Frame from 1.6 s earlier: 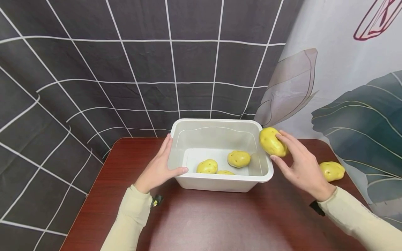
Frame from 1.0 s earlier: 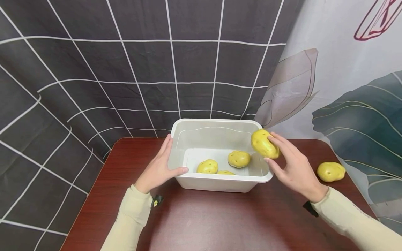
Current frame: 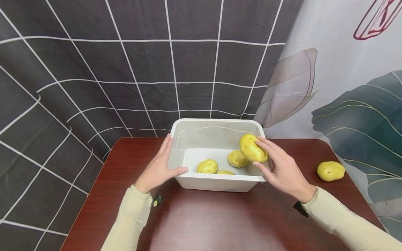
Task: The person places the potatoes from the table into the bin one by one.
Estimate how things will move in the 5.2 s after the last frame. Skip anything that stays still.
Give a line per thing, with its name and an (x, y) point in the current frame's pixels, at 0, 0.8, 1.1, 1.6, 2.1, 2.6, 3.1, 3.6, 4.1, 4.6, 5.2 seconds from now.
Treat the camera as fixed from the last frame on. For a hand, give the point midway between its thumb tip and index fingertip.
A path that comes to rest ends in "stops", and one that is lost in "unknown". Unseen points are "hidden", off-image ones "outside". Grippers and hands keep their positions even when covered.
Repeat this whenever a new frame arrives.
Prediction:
yellow potato: (253, 149) (246, 153) (245, 154) (234, 166) stops
right hand: (259, 154) (252, 159) (250, 159) (252, 160) (261, 158) (268, 156) (275, 154) (287, 153) (299, 153) (309, 153) (320, 154)

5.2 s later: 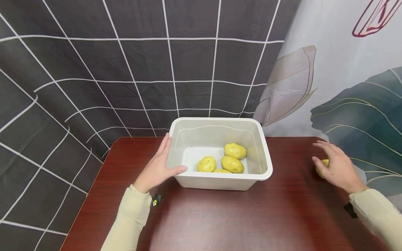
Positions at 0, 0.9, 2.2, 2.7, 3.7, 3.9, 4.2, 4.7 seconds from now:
right hand: (318, 152) (328, 157) (327, 166) (331, 168) (330, 169) (330, 169) (330, 168) (328, 165)

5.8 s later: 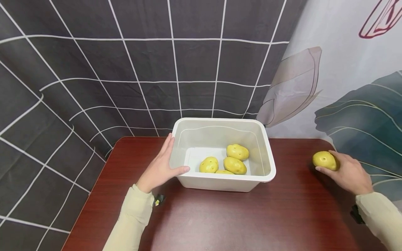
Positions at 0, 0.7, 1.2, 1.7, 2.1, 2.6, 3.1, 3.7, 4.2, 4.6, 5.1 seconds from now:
yellow potato: (325, 161) (321, 157) (316, 154) (311, 152) (306, 150) (301, 149) (297, 148) (292, 146) (284, 143) (277, 142) (269, 141)
right hand: (328, 160) (324, 157) (317, 154) (312, 153) (308, 151) (303, 151) (299, 150) (293, 149) (285, 146) (277, 144) (270, 142)

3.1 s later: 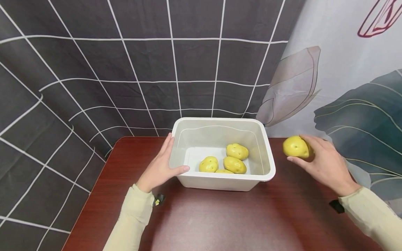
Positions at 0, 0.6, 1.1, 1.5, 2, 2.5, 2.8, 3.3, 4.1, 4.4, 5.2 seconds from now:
yellow potato: (296, 147) (291, 145) (283, 142) (276, 141) (269, 140) (260, 138) (252, 137) (241, 134) (233, 127) (229, 123) (216, 134)
right hand: (298, 149) (293, 148) (284, 145) (277, 143) (269, 141) (260, 139) (252, 138) (242, 133) (234, 127) (230, 124) (218, 135)

